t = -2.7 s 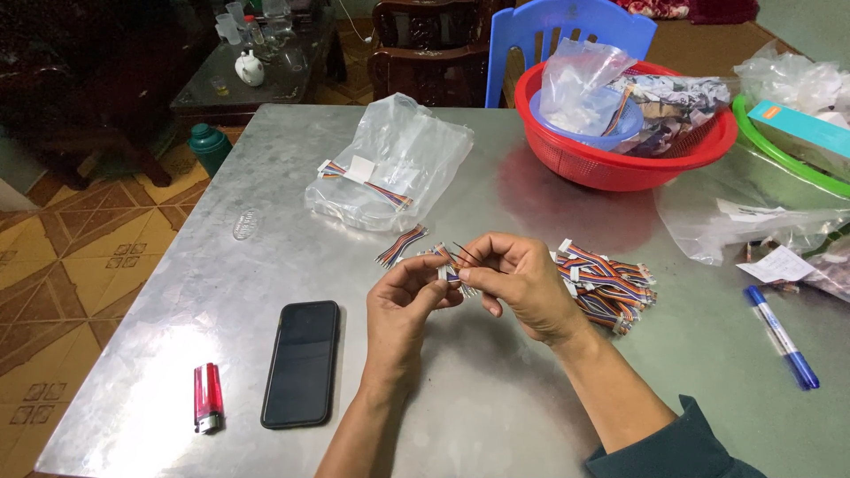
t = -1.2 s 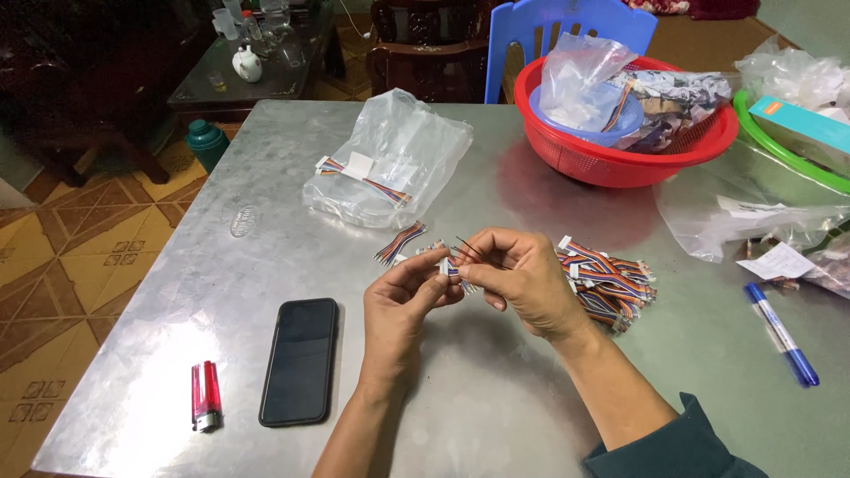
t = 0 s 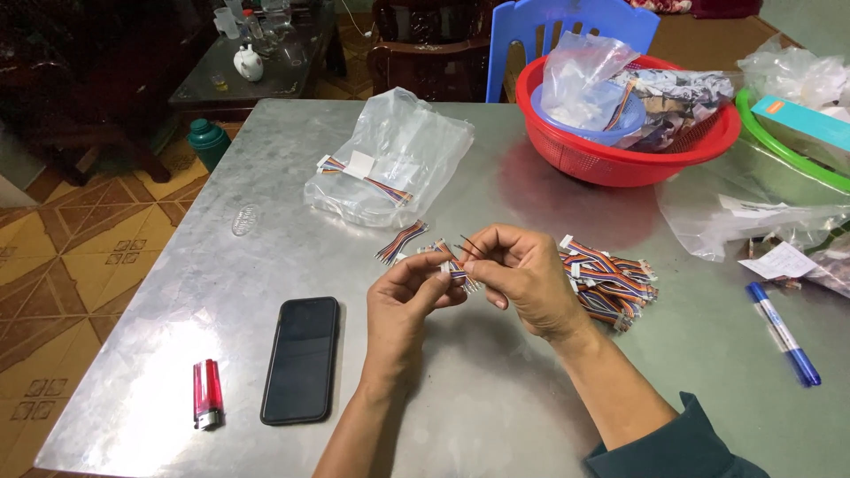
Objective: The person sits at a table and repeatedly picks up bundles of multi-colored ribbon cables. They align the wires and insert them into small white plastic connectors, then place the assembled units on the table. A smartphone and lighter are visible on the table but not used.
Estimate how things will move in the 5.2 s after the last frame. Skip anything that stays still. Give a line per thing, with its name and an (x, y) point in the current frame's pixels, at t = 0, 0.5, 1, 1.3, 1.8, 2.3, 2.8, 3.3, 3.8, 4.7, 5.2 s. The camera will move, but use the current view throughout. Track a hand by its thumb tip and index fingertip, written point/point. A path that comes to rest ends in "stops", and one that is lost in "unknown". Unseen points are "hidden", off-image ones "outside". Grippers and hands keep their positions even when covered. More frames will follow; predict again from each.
left hand: (448, 275)/(447, 255) (447, 280)/(446, 250) (446, 279)/(445, 249) (446, 278)/(444, 248) (446, 277)/(446, 251) (442, 275)/(443, 253) (440, 266)/(442, 255) stops
right hand: (460, 267)/(469, 266) (464, 271)/(475, 270) (459, 270)/(471, 271) (457, 270)/(463, 267) (457, 266)/(460, 261) (461, 257)/(461, 266) (451, 257)/(457, 266) (462, 242)/(458, 258) (472, 228)/(461, 240) (455, 253)/(449, 261) (446, 267)/(448, 263)

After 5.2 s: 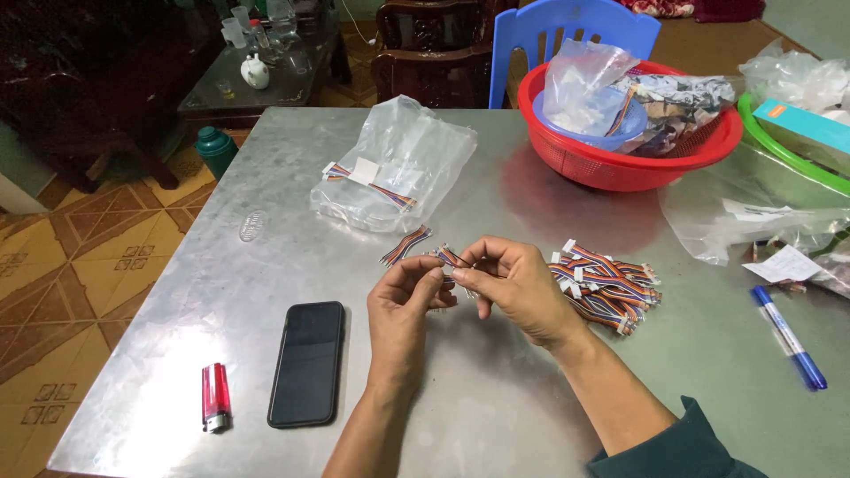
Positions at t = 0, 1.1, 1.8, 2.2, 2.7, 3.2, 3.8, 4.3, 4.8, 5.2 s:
right hand: (450, 272)/(451, 268) (456, 271)/(461, 268) (455, 271)/(462, 274) (464, 269)/(469, 272) (465, 272)/(475, 279) (459, 271)/(463, 275) (461, 267)/(463, 270) (464, 264)/(470, 273) (464, 267)/(475, 278) (462, 265)/(465, 276)

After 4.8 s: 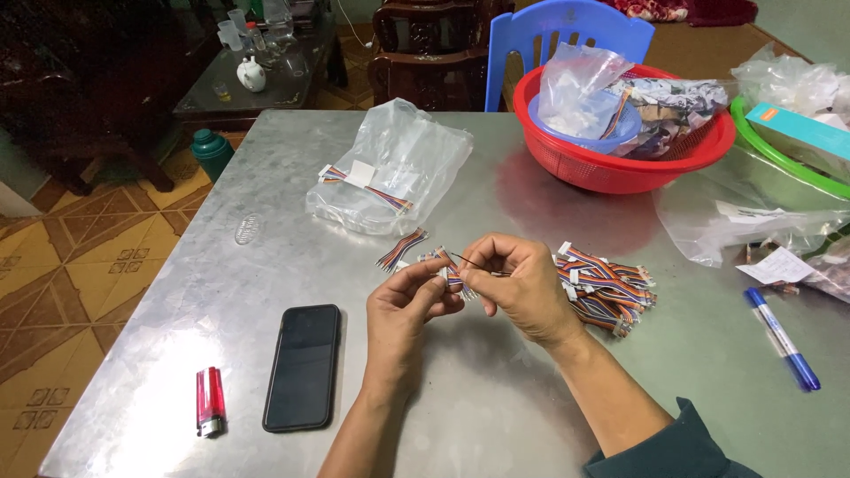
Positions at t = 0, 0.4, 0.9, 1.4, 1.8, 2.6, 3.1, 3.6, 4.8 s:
multi-colored ribbon cable: (466, 274) (464, 275) (464, 275) (462, 277) (463, 278) (463, 279) (460, 280) (484, 271) hidden
small white plastic connector: (444, 274) (443, 273) (444, 275) (441, 273) (445, 274) (445, 273) (445, 275) (464, 269) hidden
multi-colored ribbon cable: (401, 248) (401, 248) (401, 248) (401, 248) (401, 248) (401, 248) (401, 248) (401, 248) (414, 265)
left hand: (443, 278)/(449, 262) (442, 278)/(447, 262) (441, 280)/(451, 266) (438, 279)/(444, 264) (442, 275)/(448, 267) (443, 277)/(449, 265) (442, 279)/(446, 264) (410, 274)/(416, 252) (415, 299)/(422, 268)
right hand: (460, 270)/(471, 281) (458, 268)/(461, 279) (453, 273)/(458, 279) (454, 269)/(459, 277) (457, 269)/(461, 277) (461, 272)/(469, 283) (456, 275)/(466, 280) (476, 274)/(482, 280) (478, 277)/(478, 267)

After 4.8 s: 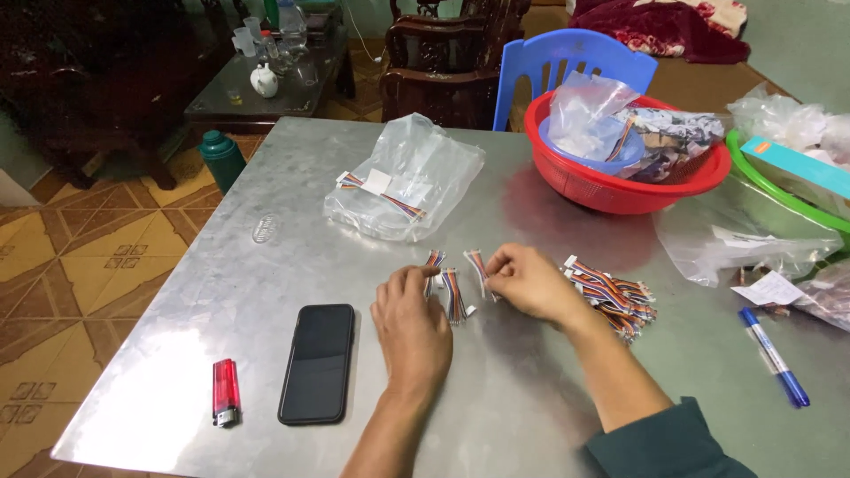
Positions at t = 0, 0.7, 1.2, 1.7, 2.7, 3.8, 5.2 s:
multi-colored ribbon cable: (432, 270) (452, 260) stops
multi-colored ribbon cable: (481, 274) (475, 260) (484, 267) (487, 269) (478, 298) (495, 281) (473, 260)
left hand: (429, 303)/(437, 273) (471, 290)/(479, 295) (476, 290)/(481, 300) (476, 294)/(481, 301) (467, 288)/(469, 284) (491, 308)/(489, 314) (460, 284)/(463, 284)
right hand: (488, 286)/(489, 276) (469, 274)/(463, 281) (464, 286)/(474, 293) (468, 281)/(482, 291) (459, 295)/(482, 311) (477, 267)/(491, 278) (472, 270)/(474, 274)

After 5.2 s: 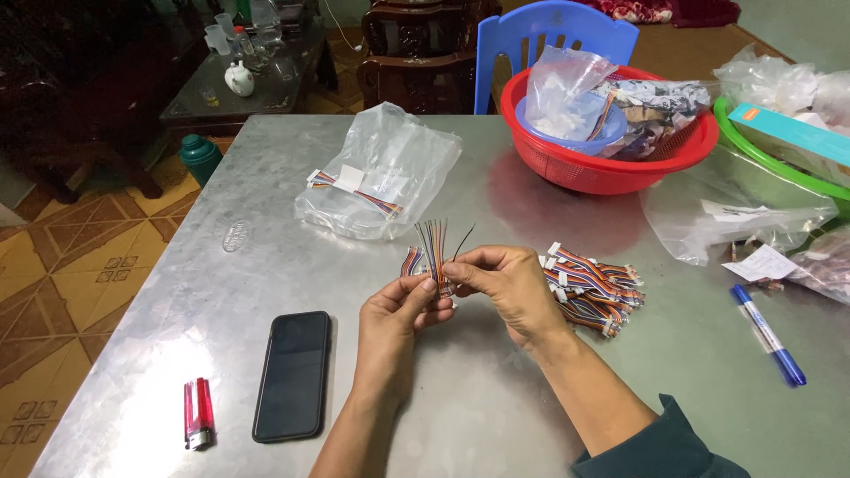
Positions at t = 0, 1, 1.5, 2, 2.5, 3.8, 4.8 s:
multi-colored ribbon cable: (436, 260) (470, 255) (467, 263) (458, 271) (464, 265) (466, 272) (465, 273)
left hand: (432, 283)/(436, 282) (459, 299)/(456, 300) (441, 291)/(435, 270) (430, 277)/(431, 266) (429, 276)/(436, 283) (424, 281)/(423, 256) (430, 285)/(428, 263)
right hand: (443, 268)/(447, 272) (456, 263)/(460, 262) (450, 274)/(453, 269) (440, 287)/(447, 280) (440, 279)/(447, 276) (438, 285)/(438, 275) (433, 288)/(440, 283)

